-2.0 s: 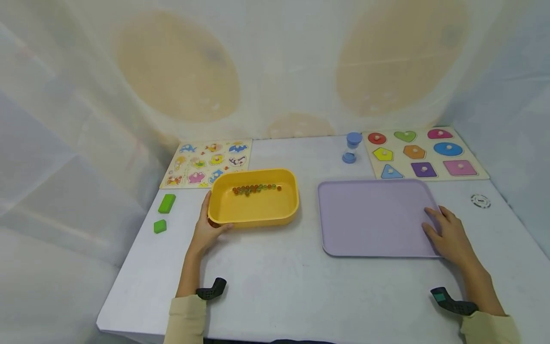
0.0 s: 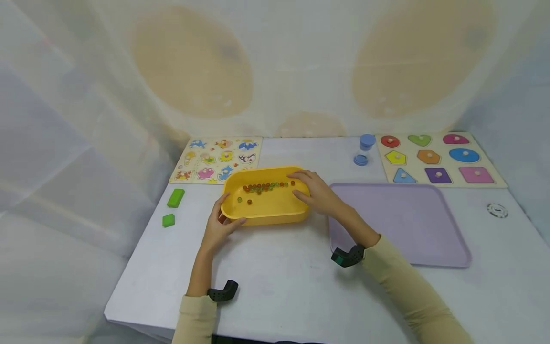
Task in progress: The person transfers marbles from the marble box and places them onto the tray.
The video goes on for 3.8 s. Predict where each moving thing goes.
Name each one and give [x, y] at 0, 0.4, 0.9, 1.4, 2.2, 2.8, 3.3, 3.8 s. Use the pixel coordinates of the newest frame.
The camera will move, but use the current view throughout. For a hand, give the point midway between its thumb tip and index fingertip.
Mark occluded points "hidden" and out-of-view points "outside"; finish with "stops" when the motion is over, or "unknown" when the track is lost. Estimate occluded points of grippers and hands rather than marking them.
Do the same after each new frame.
green marble: hidden hidden hidden [276, 186] [356, 191] [365, 202] [372, 211] [372, 211]
right hand: [290, 184] [276, 181] [271, 188] [274, 189] [356, 191] [357, 189] [270, 181] [260, 190]

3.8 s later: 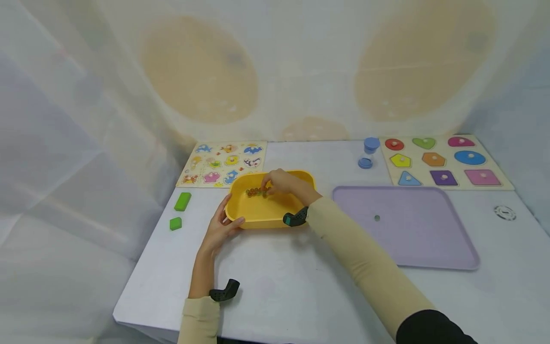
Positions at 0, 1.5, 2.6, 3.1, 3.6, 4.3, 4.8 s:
red marble: [265, 191] [357, 192] [386, 206] stops
green marble: hidden hidden hidden hidden [275, 189] [358, 191] [364, 195]
right hand: [265, 192] [358, 195] [283, 182] [277, 188] [276, 188] [358, 191] [365, 194]

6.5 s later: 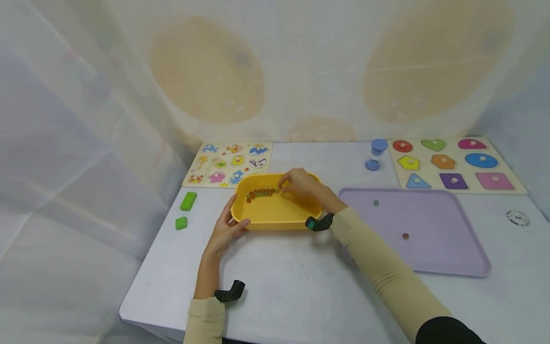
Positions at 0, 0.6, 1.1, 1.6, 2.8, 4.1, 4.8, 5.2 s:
red marble: [280, 189] [348, 191] [364, 199] [358, 259] stops
green marble: hidden hidden hidden hidden [284, 193] [380, 203] [350, 242] [350, 242]
right hand: [282, 189] [348, 190] [362, 194] [296, 179] [284, 193] [380, 202] [281, 182] [277, 190]

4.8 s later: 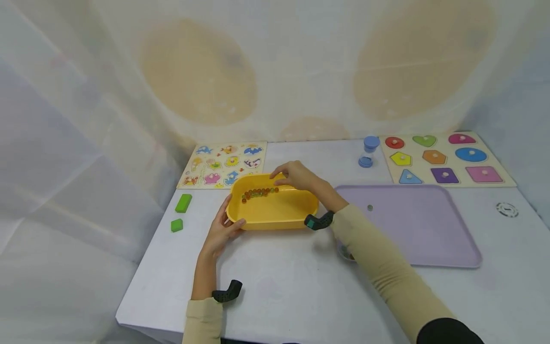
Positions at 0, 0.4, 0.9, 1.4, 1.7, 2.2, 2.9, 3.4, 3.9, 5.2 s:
green marble: hidden hidden [270, 191] [324, 188] [370, 198] [374, 210] [374, 210] [374, 210] [374, 210] hidden
red marble: hidden hidden hidden [275, 189] [275, 189] [275, 189] [275, 189] [272, 192] [305, 176] [385, 206]
right hand: [275, 182] [272, 189] [272, 190] [327, 188] [371, 199] [362, 189] [271, 184] [274, 192] [308, 178] [295, 178]

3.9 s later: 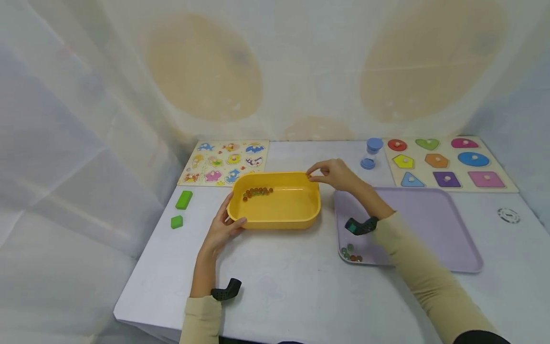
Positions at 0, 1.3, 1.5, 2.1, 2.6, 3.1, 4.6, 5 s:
red marble: [308, 177] [388, 208] [388, 208] [388, 208] [388, 208] [388, 208] hidden hidden
red marble: hidden hidden hidden [277, 192] [302, 177] [378, 201] [377, 233] [377, 233]
right hand: [310, 178] [298, 178] [280, 182] [275, 192] [299, 179] [374, 201] [269, 190] [273, 191]

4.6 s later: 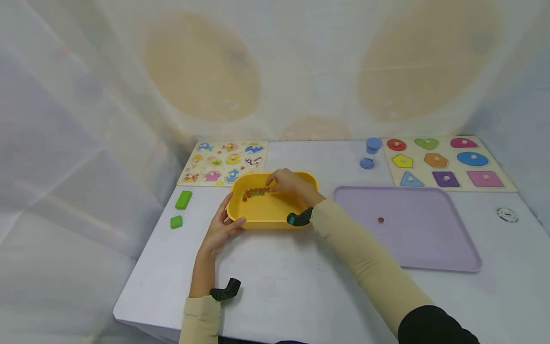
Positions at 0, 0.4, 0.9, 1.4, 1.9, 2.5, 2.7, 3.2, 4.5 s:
red marble: hidden [271, 191] [354, 190] [386, 203] [382, 210] [377, 219] [377, 219] hidden hidden
green marble: hidden hidden hidden hidden hidden hidden [266, 192] [297, 178] [376, 206]
right hand: [269, 190] [272, 191] [354, 190] [388, 203] [317, 174] [267, 190] [268, 194] [298, 180] [286, 181]

